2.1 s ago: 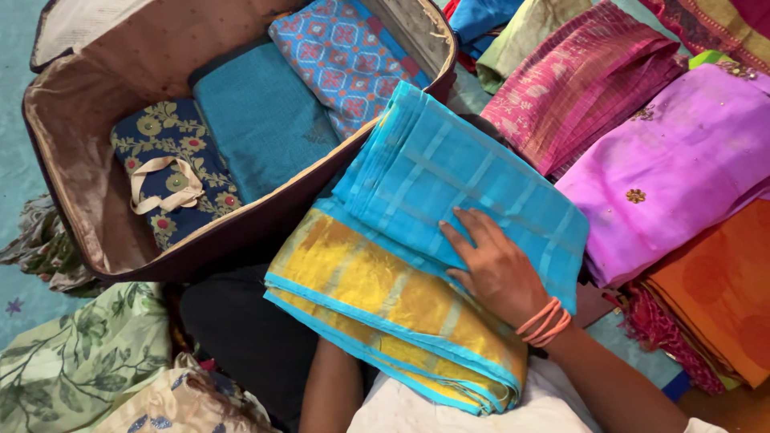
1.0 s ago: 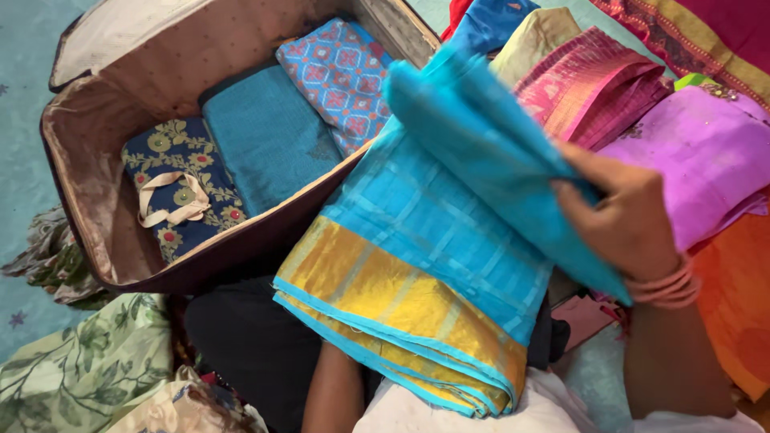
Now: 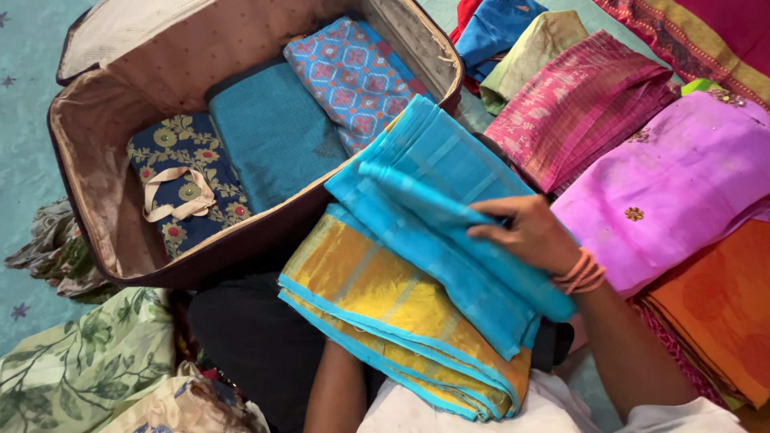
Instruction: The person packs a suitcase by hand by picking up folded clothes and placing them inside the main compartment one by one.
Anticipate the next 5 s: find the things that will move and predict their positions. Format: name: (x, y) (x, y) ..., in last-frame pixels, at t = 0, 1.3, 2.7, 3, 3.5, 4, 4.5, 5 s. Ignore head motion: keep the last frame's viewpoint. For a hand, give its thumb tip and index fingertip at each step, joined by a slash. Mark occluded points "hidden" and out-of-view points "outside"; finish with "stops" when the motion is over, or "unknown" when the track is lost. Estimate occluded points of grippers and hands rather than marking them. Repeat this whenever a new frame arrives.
turquoise checked sari with gold border: (421, 259) (419, 266) (435, 283) (432, 289) (398, 293) (313, 231) (307, 214) (301, 269)
left hand: (347, 246)/(375, 228) (347, 241)/(381, 223) (356, 236)/(393, 219) (348, 239)/(384, 219) (331, 264)/(364, 240) (211, 216)/(246, 176) (221, 218)/(252, 182) (193, 300)/(198, 256)
right hand: (472, 233)/(470, 208) (478, 232)/(475, 198) (425, 327)/(414, 272) (405, 321)/(398, 246) (378, 347)/(366, 257) (309, 260)/(285, 196) (412, 212)/(441, 149) (396, 238)/(402, 197)

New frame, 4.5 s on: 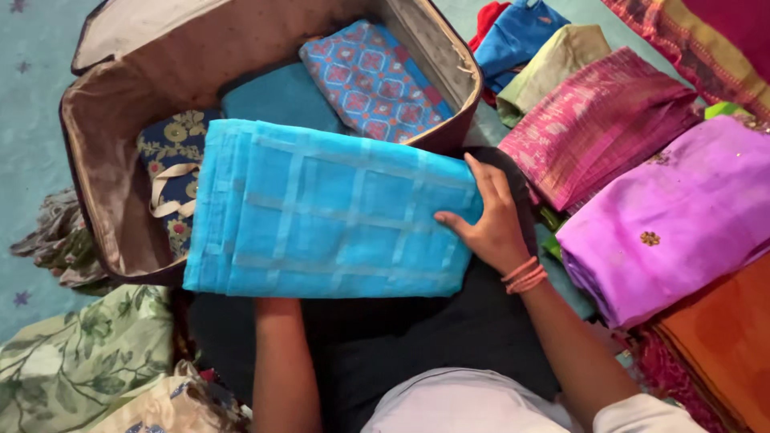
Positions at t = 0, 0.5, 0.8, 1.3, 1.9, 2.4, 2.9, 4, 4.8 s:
turquoise checked sari with gold border: (331, 210) (321, 265) (290, 290) (241, 297) (126, 61) (241, 139) (257, 124) (358, 95) (365, 92)
cream packing strap: (172, 192) (172, 192) (172, 192) (172, 192) (163, 186) (156, 182) (169, 180) (181, 188) (161, 182)
left hand: (244, 207)/(275, 172) (213, 290)/(217, 244) (197, 311)/(179, 278) (171, 321)/(156, 261) (166, 142)/(153, 134) (199, 194)/(182, 157) (186, 191)/(175, 176) (188, 190)/(180, 182) (163, 175)/(133, 179)
right hand: (437, 217)/(473, 154) (419, 241)/(429, 200) (392, 267)/(381, 219) (319, 278)/(280, 243) outside (250, 117)/(257, 106) (260, 100)/(265, 85) (369, 59)/(381, 32) (352, 92)/(370, 55)

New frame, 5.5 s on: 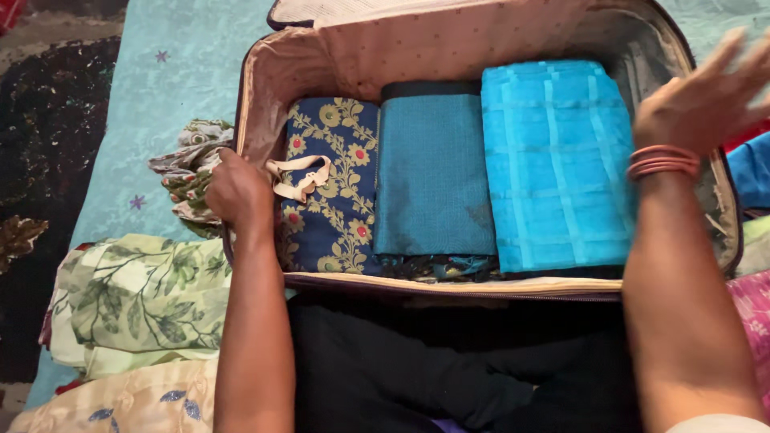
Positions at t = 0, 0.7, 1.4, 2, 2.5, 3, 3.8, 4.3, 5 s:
turquoise checked sari with gold border: (558, 166) (558, 166) (558, 166) (558, 166) (558, 166) (558, 166) (558, 166) (558, 166) (554, 181)
open suitcase: (475, 150) (477, 149) (456, 161) (471, 159) stops
cream packing strap: (298, 177) (298, 177) (298, 177) (298, 177) (298, 177) (321, 178) (339, 187) (335, 180) (335, 180)
left hand: (251, 163)/(234, 164) (263, 145)/(242, 142) (267, 165)/(235, 159) (268, 176)/(238, 168) (266, 174)/(240, 158) (320, 196)/(305, 185) (343, 192)/(356, 174) (591, 142)/(597, 134) (581, 136)/(593, 149)
right hand: (673, 95)/(721, 58) (681, 113)/(700, 106) (535, 130)/(582, 88) (505, 157)/(544, 115) (506, 164)/(543, 126) (512, 168)/(549, 129) (516, 147)/(556, 118) (592, 138)/(617, 133) (570, 150)/(615, 155)

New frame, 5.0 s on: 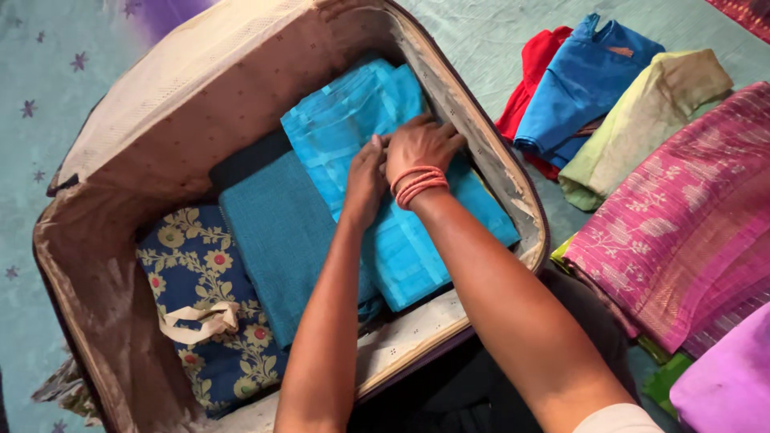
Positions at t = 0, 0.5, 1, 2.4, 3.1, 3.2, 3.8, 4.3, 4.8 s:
turquoise checked sari with gold border: (391, 186) (385, 186) (382, 182) (377, 191) (359, 175) (355, 175) (361, 179) (360, 181) (371, 193)
cream packing strap: hidden hidden hidden (455, 161) (457, 155) (457, 154) (459, 149) (436, 123) (436, 123)
left hand: (376, 136)/(403, 135) (376, 131)/(398, 142) (384, 135)/(393, 148) (383, 132)/(378, 150) (450, 148)/(442, 151) (447, 150)/(441, 154) (451, 159)/(450, 143) (408, 121)/(413, 106) (378, 166)/(353, 148)
right hand: (390, 144)/(434, 120) (382, 138)/(408, 128) (394, 135)/(435, 114) (401, 151)/(421, 130) (384, 200)/(391, 187) (384, 201)/(392, 187) (389, 196)/(397, 182) (407, 154)/(422, 133) (402, 115)/(409, 124)

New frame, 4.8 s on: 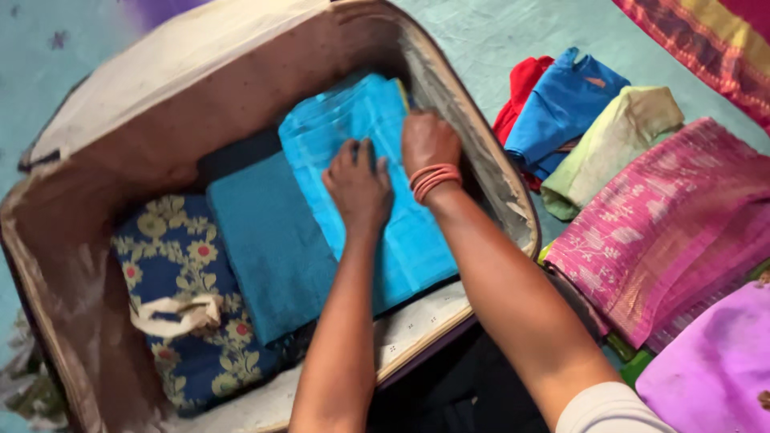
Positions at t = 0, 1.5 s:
left hand: (385, 161)/(365, 140) (385, 165)/(346, 142)
right hand: (415, 120)/(417, 130) outside

